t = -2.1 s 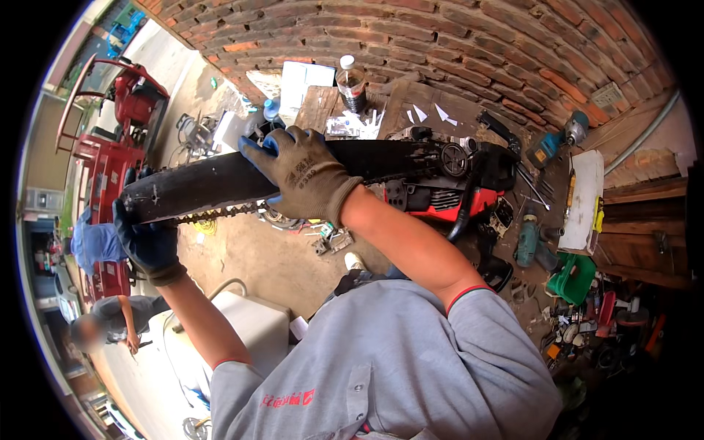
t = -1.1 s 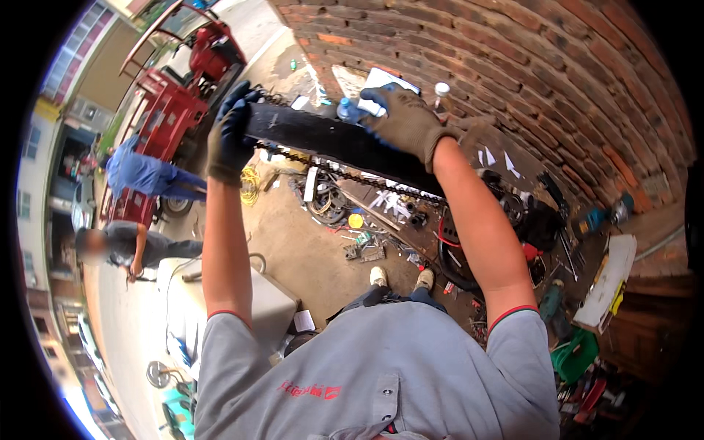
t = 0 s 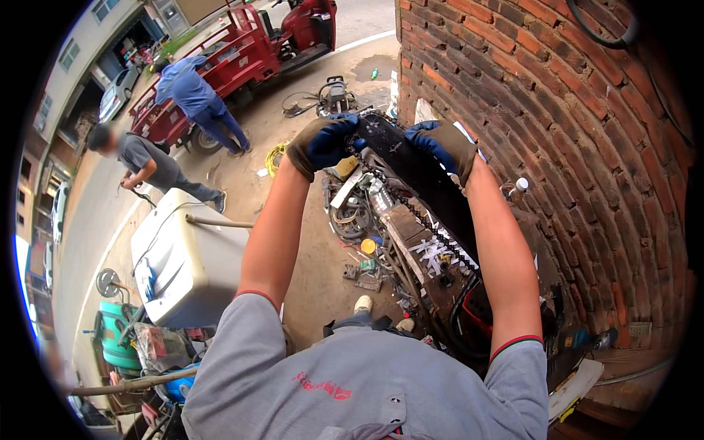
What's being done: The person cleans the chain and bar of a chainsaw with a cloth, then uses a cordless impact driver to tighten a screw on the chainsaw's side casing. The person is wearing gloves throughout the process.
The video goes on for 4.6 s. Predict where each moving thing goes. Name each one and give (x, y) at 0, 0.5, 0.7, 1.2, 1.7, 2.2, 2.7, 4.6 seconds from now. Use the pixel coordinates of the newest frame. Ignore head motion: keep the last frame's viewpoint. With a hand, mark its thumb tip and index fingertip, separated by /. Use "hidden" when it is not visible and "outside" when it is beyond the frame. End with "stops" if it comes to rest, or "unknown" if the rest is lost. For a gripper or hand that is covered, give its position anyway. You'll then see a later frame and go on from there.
black chainsaw guide bar: (418, 176) (420, 174) (419, 173) (422, 176) (421, 172) (419, 174) (418, 171) (428, 201)
saw chain: (409, 207) (409, 199) (407, 191) (413, 207) (410, 195) (411, 199) (413, 202) (429, 224)
left hand: (353, 127)/(360, 120) (364, 115)/(368, 118) (364, 114)/(370, 119) (368, 113)/(370, 123) (359, 108)/(370, 112) (360, 135)/(365, 129) (365, 127)/(369, 126) (321, 124)/(341, 104)
right hand: (407, 135)/(407, 141) (412, 139)/(405, 134) (409, 124)/(409, 135) (407, 132)/(410, 140) (415, 125)/(414, 133) (409, 131)/(410, 136) (407, 130)/(410, 139) (511, 252)/(503, 249)

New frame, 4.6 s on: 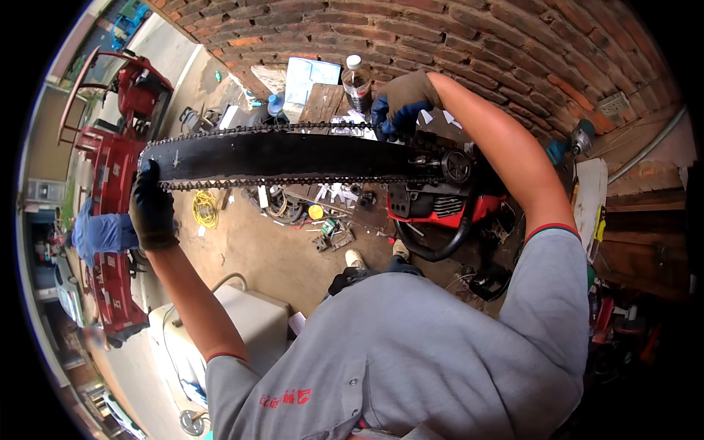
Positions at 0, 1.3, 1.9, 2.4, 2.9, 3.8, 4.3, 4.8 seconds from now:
black chainsaw guide bar: (286, 155) (291, 150) (295, 144) (295, 143) (289, 148) (283, 146) (300, 143) (308, 147)
saw chain: (286, 180) (284, 177) (292, 174) (292, 172) (283, 177) (276, 172) (301, 168) (307, 170)
left hand: (156, 189)/(154, 162) (171, 180)/(170, 160) (167, 174)/(166, 153) (168, 177)/(166, 153) (177, 183)/(175, 160) (217, 176)/(198, 155) (232, 159)/(235, 140) (256, 173)/(249, 155)
right hand: (390, 133)/(382, 137) (382, 135)/(387, 132) (377, 175)/(365, 172) (377, 177)/(366, 175) (343, 178)/(325, 174) (299, 170)/(287, 177) (292, 171)/(280, 180) (456, 280)/(442, 265)

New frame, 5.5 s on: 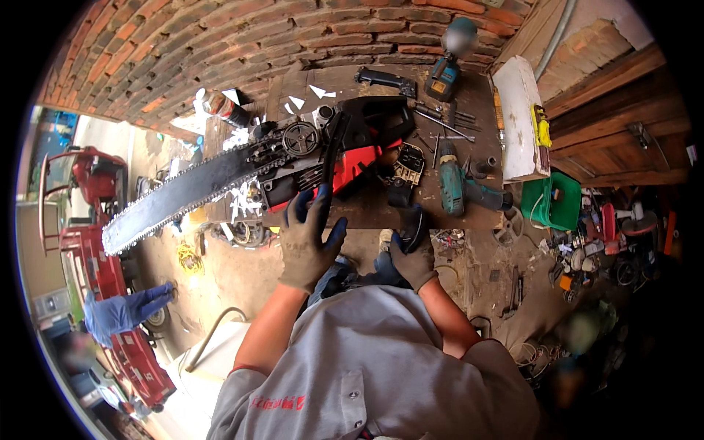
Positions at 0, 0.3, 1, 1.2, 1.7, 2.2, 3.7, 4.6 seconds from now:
red and black chainsaw: (328, 148) (327, 149) (325, 147) (326, 149) (322, 142) (329, 160) (345, 135) (337, 147)
black chainsaw guide bar: (189, 189) (188, 193) (180, 195) (178, 199) (166, 208) (171, 201) (187, 188) (179, 199)
saw chain: (198, 205) (197, 208) (190, 211) (186, 214) (173, 223) (179, 216) (196, 203) (187, 215)
cream side cover with black brake handle: (407, 174) (415, 174) (436, 180) (446, 166) (316, 125) (257, 161) (297, 141) (297, 141)
left hand: (337, 225)/(323, 190) (337, 214)/(326, 183) (331, 209)/(329, 180) (339, 211)/(335, 180) (285, 226)/(284, 200) (252, 237)/(271, 220) (258, 245)/(253, 231) (332, 208)/(310, 186)
right hand: (395, 238)/(408, 214) (422, 231)/(441, 205) (487, 250)/(502, 222) (513, 237)/(531, 212) (318, 236)/(290, 196) (267, 286)/(238, 274) (320, 220)/(317, 166) (436, 124)/(441, 119)

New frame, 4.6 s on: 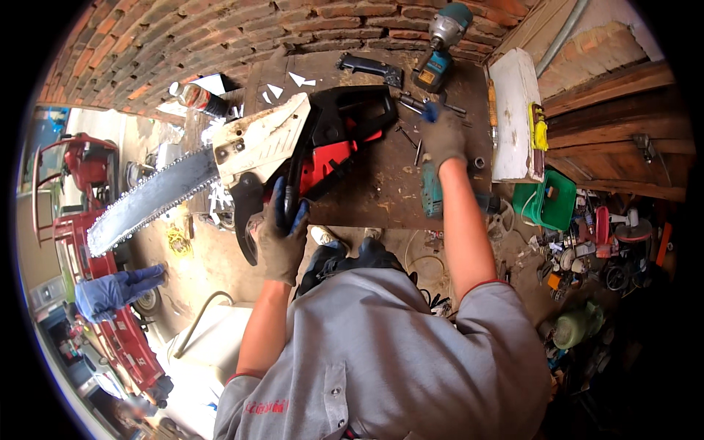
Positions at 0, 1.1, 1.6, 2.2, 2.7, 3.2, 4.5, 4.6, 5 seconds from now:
red and black chainsaw: (308, 143) (293, 163) (306, 160) stops
cream side cover with black brake handle: (260, 143) (241, 152) (221, 163) (225, 160) (227, 156) (250, 145) (249, 144) (244, 146) (234, 161)
left hand: (303, 206)/(280, 183) (318, 221)/(295, 186) (286, 262)/(245, 206) (283, 253)/(251, 208) (283, 255)/(252, 207) (282, 255)/(245, 209) (278, 254)/(230, 223) (281, 250)/(234, 217) (280, 243)/(234, 206)
right hand: (424, 117)/(431, 111) (276, 147)/(265, 128) (256, 146)/(253, 141) (250, 144)/(257, 131) (245, 149)/(255, 133) (287, 124)/(305, 127) (350, 123)/(346, 103) (294, 135)/(291, 115) (266, 128)/(266, 126)

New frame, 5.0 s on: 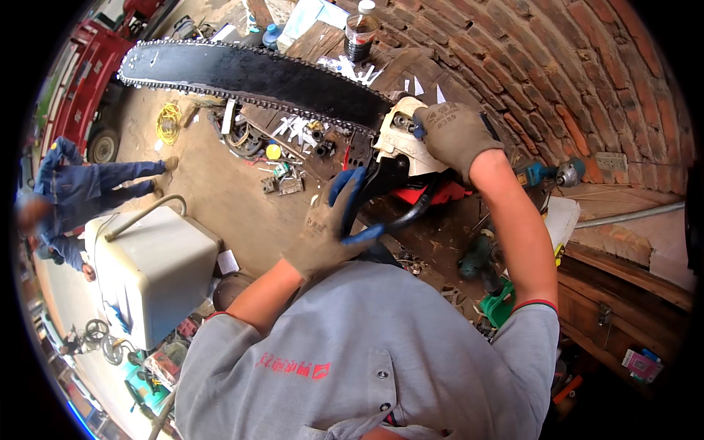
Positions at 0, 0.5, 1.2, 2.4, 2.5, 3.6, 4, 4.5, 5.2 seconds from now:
cream side cover with black brake handle: (407, 141) (406, 139) (409, 140) (415, 140) (416, 140) (416, 138) (423, 138) stops
blue and silver cordless impact driver: (552, 174) (552, 174) (552, 174) (552, 174) (552, 174) (552, 174) (552, 174) (579, 180) (501, 345)
left hand: (374, 233)/(360, 172) (372, 225)/(356, 167) (373, 222)/(357, 170) (373, 224)/(360, 174) (372, 224)/(360, 175) (364, 222)/(361, 174) (380, 223)/(385, 180) (458, 252)/(485, 213) (444, 252)/(438, 238)
right hand: (432, 131)/(428, 127) (426, 136)/(427, 125) (424, 133)/(426, 122) (433, 133)/(439, 129) (433, 136)/(437, 130) (520, 215)/(507, 222) (541, 187)/(552, 176) (560, 170)/(573, 164) (497, 336)/(504, 337)

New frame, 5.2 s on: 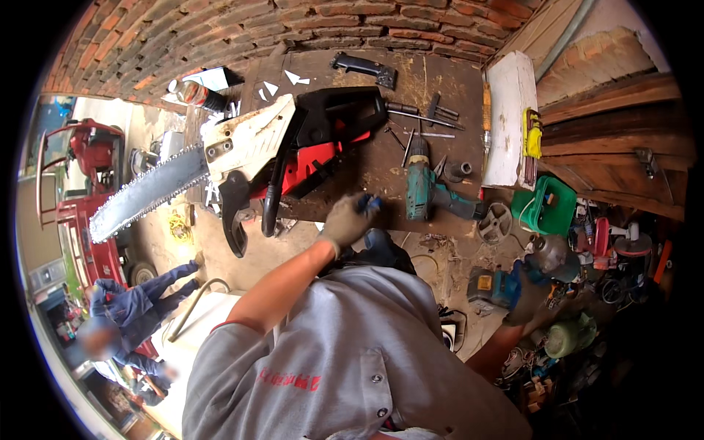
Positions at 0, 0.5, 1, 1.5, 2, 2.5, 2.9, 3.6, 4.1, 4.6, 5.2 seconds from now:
blue and silver cordless impact driver: (528, 273) (494, 277) (497, 278) (501, 275) (496, 266) (469, 253) (465, 252) (483, 268) (484, 272) (446, 262) (380, 299)
thin metal driver bit: (406, 152) (406, 152) (401, 159) (394, 167) (387, 177) (393, 192) (394, 196) hidden hidden hidden hidden
long metal socket: (403, 108) (403, 108) (403, 108) (403, 108) (403, 108) (403, 108) (403, 108) (405, 104) (406, 101) (370, 191) (300, 242)
left hand: (380, 208)/(372, 198) (398, 189)/(387, 172) (407, 139)/(396, 127) (404, 132)/(397, 129) (377, 173)/(390, 171) (378, 186)/(396, 186) (383, 189)/(397, 190) (402, 122)/(398, 115) (412, 113)/(410, 112) (357, 190)/(381, 187) (294, 249)/(308, 238)
right hand: (517, 263)/(531, 259) (481, 277)/(497, 266) (482, 279)/(500, 268) (483, 280)/(498, 264) (480, 276)/(490, 253) (451, 263)/(466, 238) (452, 265)/(471, 235) (469, 276)/(488, 257) (469, 278)/(494, 260) (426, 273)/(444, 248) (379, 299)/(390, 273)

